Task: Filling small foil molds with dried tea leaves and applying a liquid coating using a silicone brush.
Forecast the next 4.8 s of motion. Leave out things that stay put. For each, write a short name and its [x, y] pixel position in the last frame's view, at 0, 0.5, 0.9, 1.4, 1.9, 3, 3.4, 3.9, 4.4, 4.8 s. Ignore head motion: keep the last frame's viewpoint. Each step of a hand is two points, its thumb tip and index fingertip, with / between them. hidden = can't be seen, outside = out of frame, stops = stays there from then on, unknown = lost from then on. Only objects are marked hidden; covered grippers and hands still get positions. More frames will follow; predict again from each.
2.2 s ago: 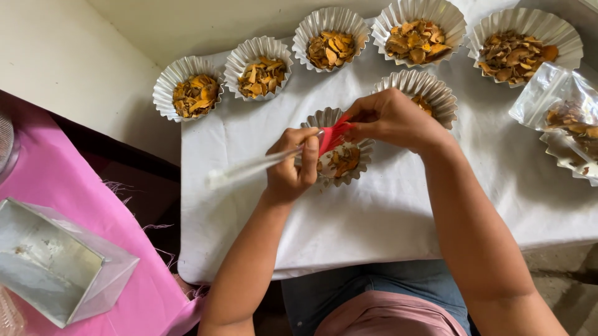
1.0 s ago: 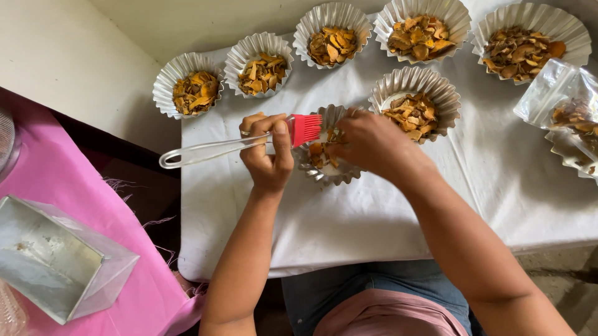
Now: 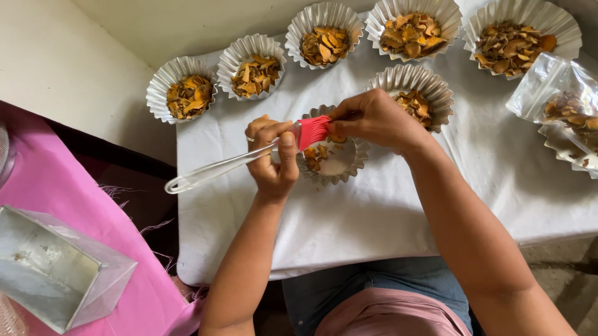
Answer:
red silicone brush with clear handle: [250, 156] [259, 150] [257, 139] [227, 144] [228, 143] [240, 161] [246, 160] [245, 146] [236, 143] [240, 143]
dried orange-brown leaf piece: [335, 136] [330, 122] hidden hidden hidden hidden hidden hidden hidden hidden
left hand: [288, 134]/[292, 129] [293, 132]/[297, 128] [292, 131]/[296, 133] [268, 124]/[274, 127] [265, 123]/[270, 128] [275, 135]/[281, 130] [282, 136]/[287, 130] [282, 133]/[290, 133] [272, 124]/[279, 126] [276, 124]/[282, 128]
right hand: [330, 129]/[327, 122] [328, 125]/[328, 115] [416, 98]/[414, 93] [341, 124]/[340, 112] [323, 149]/[320, 143] [328, 138]/[324, 127] [326, 127]/[328, 113] [414, 107]/[417, 103] [321, 150]/[328, 139] [327, 148]/[328, 144]

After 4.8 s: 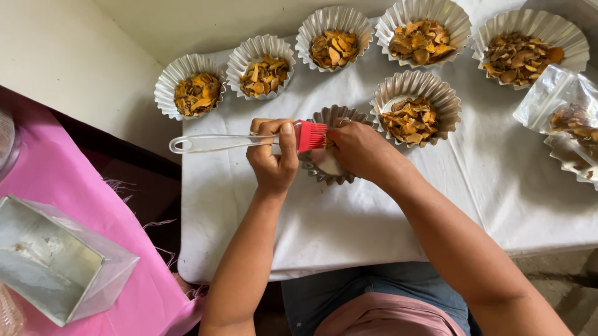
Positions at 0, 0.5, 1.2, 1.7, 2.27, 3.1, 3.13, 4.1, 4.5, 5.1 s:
red silicone brush with clear handle: [249, 141] [265, 151] [306, 138] [245, 143] [245, 143] [256, 163] [254, 160] [294, 135] [247, 146] [245, 143]
dried orange-brown leaf piece: [329, 142] [362, 127] [420, 102] hidden hidden hidden hidden hidden hidden hidden
left hand: [285, 123]/[291, 127] [299, 133]/[304, 132] [337, 144]/[337, 144] [286, 122]/[290, 121] [284, 121]/[288, 122] [292, 140]/[295, 132] [295, 139]/[297, 135] [328, 129]/[327, 130] [290, 122]/[290, 117] [286, 121]/[287, 118]
right hand: [333, 149]/[334, 146] [335, 136]/[334, 133] [436, 104]/[438, 111] [353, 131]/[356, 123] [331, 137]/[330, 140] [338, 124]/[337, 119] [339, 123]/[338, 118] [448, 98]/[440, 99] [345, 134]/[338, 126] [337, 142]/[331, 133]

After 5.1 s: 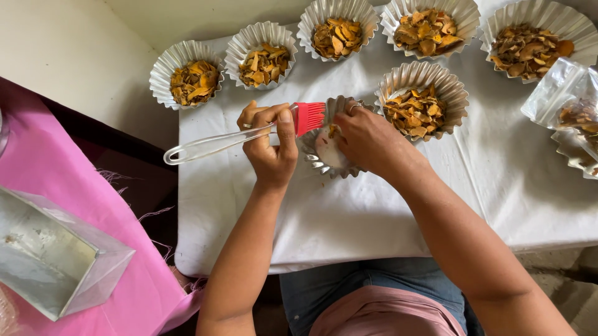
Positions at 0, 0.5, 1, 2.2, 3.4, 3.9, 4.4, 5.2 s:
right hand: [338, 135]/[333, 126] [329, 136]/[336, 137] [337, 123]/[335, 116] [356, 118]/[352, 115] [348, 98]/[349, 103] [410, 92]/[403, 83] [324, 137]/[327, 136] [334, 94]/[330, 98]

